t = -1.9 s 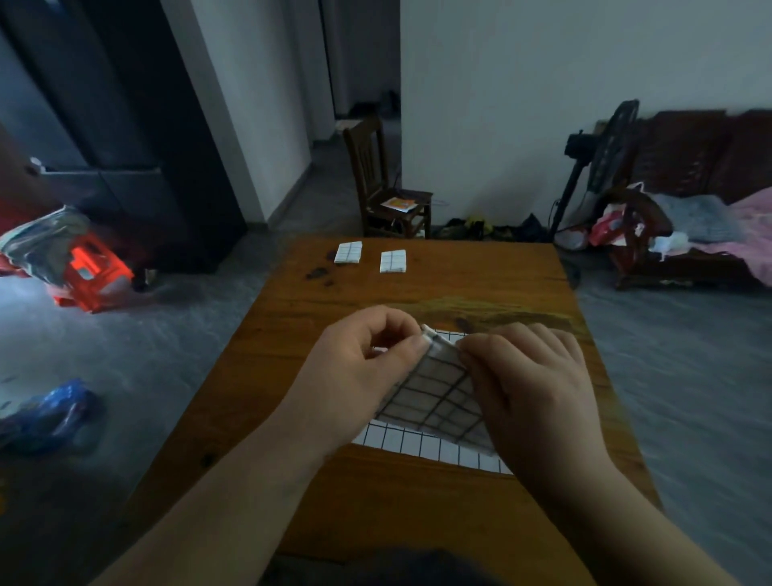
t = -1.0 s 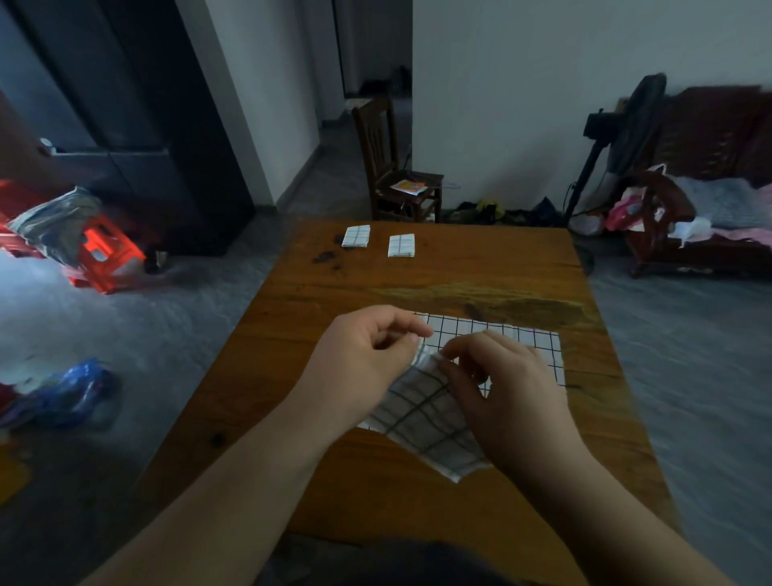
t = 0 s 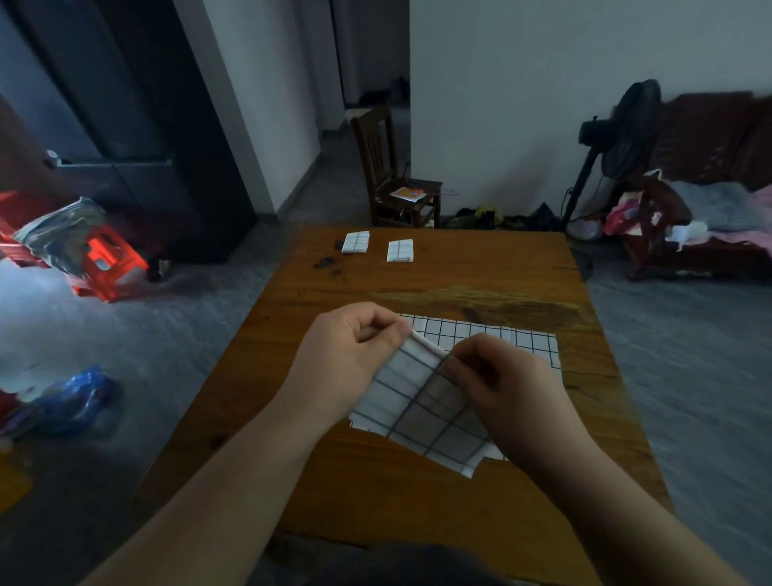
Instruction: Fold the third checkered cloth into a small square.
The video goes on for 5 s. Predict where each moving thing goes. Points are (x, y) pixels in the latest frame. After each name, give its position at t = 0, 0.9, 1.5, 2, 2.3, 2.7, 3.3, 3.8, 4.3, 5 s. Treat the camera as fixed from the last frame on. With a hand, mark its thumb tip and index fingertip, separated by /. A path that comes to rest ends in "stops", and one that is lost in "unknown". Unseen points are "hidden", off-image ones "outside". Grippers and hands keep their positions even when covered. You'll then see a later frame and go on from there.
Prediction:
white checkered cloth: (420, 405) (433, 349) (424, 338) (421, 384) (418, 392) (437, 384) (437, 369) (391, 331) (413, 365) (413, 323)
left hand: (407, 320)/(410, 327) (383, 307)/(396, 310) (363, 296)/(386, 302) (408, 314)/(420, 317) (424, 322)/(428, 324) (418, 322)/(425, 309) (432, 306)/(437, 300) (366, 249)/(372, 252) (411, 285)/(417, 287) (333, 289)/(384, 303)
right hand: (448, 364)/(444, 363) (479, 376)/(466, 370) (485, 357)/(476, 348) (443, 311)/(440, 316) (425, 325)/(425, 326) (455, 311)/(449, 324) (443, 312)/(434, 321) (449, 340)/(445, 348) (417, 314)/(414, 324) (463, 311)/(448, 323)

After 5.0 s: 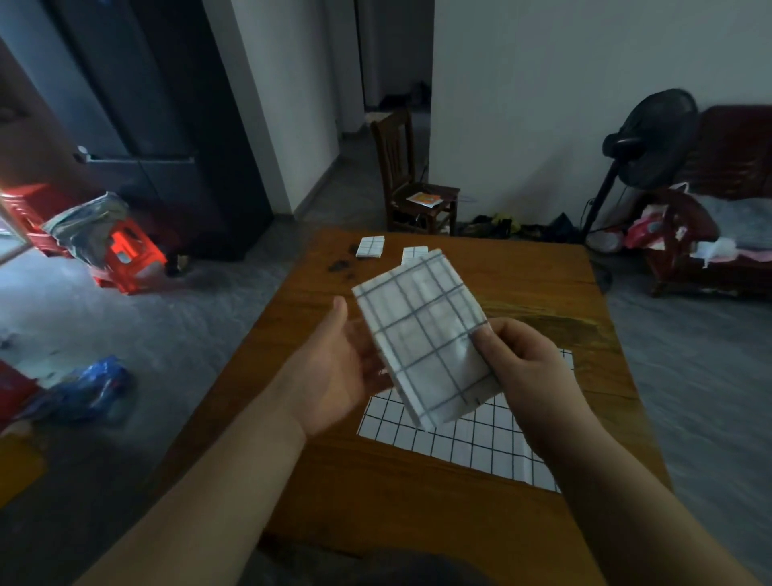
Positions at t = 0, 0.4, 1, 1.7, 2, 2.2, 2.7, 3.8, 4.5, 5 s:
white checkered cloth: (427, 338) (428, 343) (428, 385) (409, 360) (418, 379) (426, 375) (427, 367) (179, 428) outside outside
left hand: (346, 300)/(398, 316) (388, 334)/(394, 299) (378, 341)/(396, 335) (378, 357)/(380, 335) (388, 361)/(393, 350) (390, 350)/(395, 347) (386, 349)/(394, 348) (146, 428)/(150, 433) outside outside
right hand: (479, 329)/(463, 340) (465, 347)/(453, 345) (455, 346)/(443, 339) (438, 353)/(435, 344) (439, 361)/(436, 356) (447, 347)/(446, 352) (457, 340)/(451, 355) (171, 361)/(170, 372) outside outside

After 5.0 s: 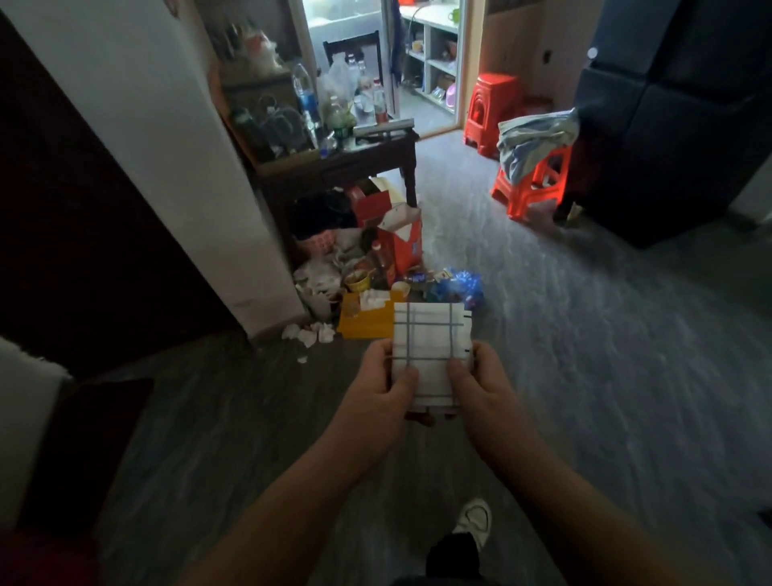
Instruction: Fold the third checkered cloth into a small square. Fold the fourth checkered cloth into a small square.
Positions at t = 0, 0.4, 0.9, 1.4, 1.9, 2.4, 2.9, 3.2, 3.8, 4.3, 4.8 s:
white checkered cloth: (431, 355) (558, 216) (690, 155) outside outside outside outside outside hidden outside outside
left hand: (413, 365)/(412, 342) (544, 225)/(543, 198) (672, 156)/(674, 163) outside outside outside outside outside unknown
right hand: (452, 357)/(446, 347) (564, 224)/(564, 206) (704, 168)/(701, 153) outside outside outside outside outside unknown

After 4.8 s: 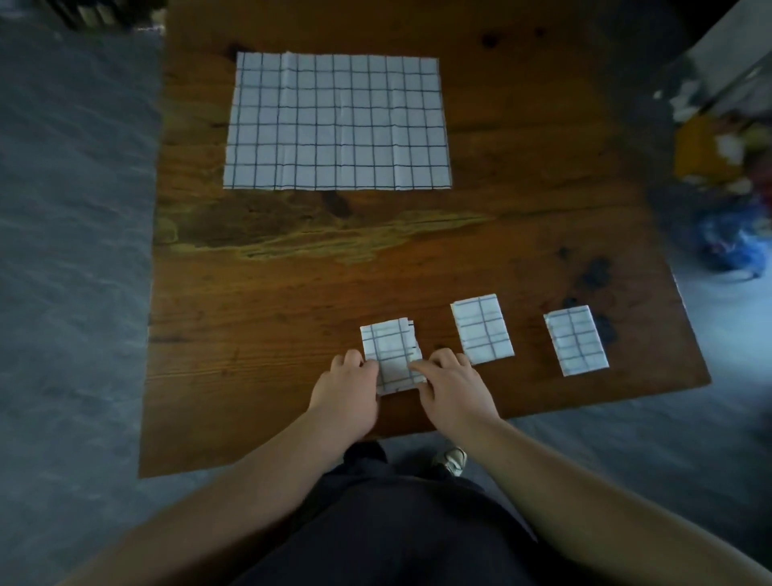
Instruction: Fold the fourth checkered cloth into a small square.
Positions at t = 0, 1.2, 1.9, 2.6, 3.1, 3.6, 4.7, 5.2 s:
white checkered cloth: (392, 354) hidden hidden hidden hidden hidden (397, 329) (397, 329)
left hand: (372, 390)/(378, 365) outside outside outside outside outside outside (420, 1)/(415, 27)
right hand: (421, 377)/(411, 353) outside outside outside outside outside outside outside

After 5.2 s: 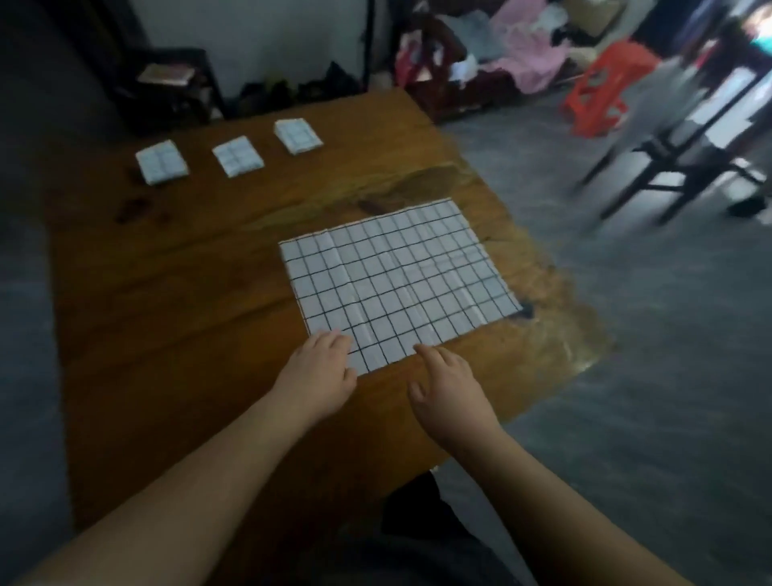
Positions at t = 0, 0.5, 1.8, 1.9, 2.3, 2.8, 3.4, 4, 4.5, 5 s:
white checkered cloth: (396, 282) (384, 277) (325, 394) (325, 395) (332, 412) (346, 441) (345, 389) (342, 389) (343, 398) (339, 388)
left hand: (357, 364)/(353, 327) (347, 371)/(343, 344) (354, 569)/(332, 503) (347, 573)/(324, 501) (312, 563)/(322, 556) (274, 569)/(284, 558) (251, 379)/(255, 370) (255, 390)/(244, 360) (331, 496)/(323, 450) (345, 499)/(323, 455)
right hand: (411, 377)/(418, 339) (399, 355)/(386, 334) (448, 496)/(421, 454) (449, 485)/(418, 445) (452, 471)/(428, 463) (482, 450)/(473, 452) (392, 313)/(390, 320) (378, 329)/(368, 309) (455, 406)/(450, 372) (440, 386)/(435, 360)

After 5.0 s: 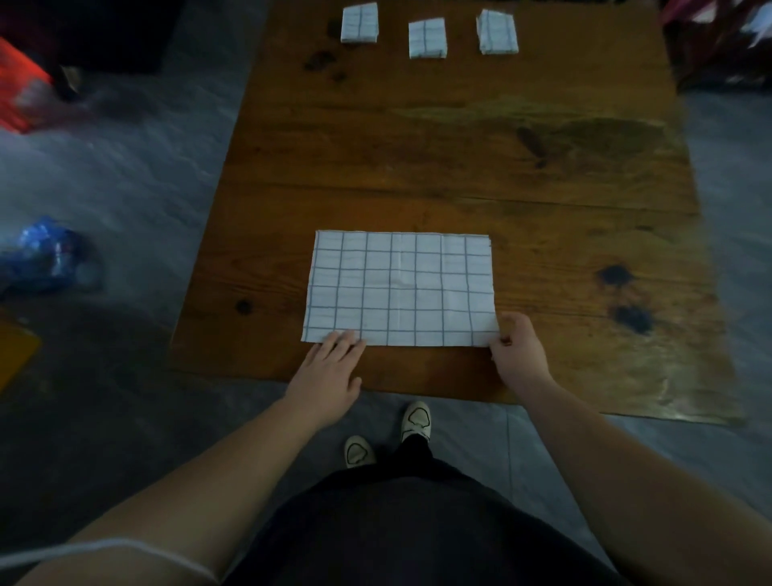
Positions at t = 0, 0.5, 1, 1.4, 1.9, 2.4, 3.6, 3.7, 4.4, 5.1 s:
white checkered cloth: (402, 288) (410, 281) (412, 287) (412, 287) (412, 287) (412, 287) (415, 292) (414, 289) (363, 296) (372, 292)
left hand: (362, 372)/(362, 331) (406, 366)/(405, 322) (405, 380)/(404, 337) (364, 380)/(358, 340) (371, 370)/(359, 327) (375, 376)/(370, 334) (424, 363)/(424, 370) (430, 356)/(432, 371) (356, 345)/(366, 339) (325, 337)/(330, 336)
right hand: (494, 337)/(504, 313) (444, 352)/(433, 315) (422, 381)/(418, 340) (436, 377)/(432, 336) (463, 369)/(471, 329) (463, 376)/(464, 337) (471, 346)/(472, 347) (460, 348)/(462, 349) (413, 365)/(395, 318) (435, 372)/(418, 354)

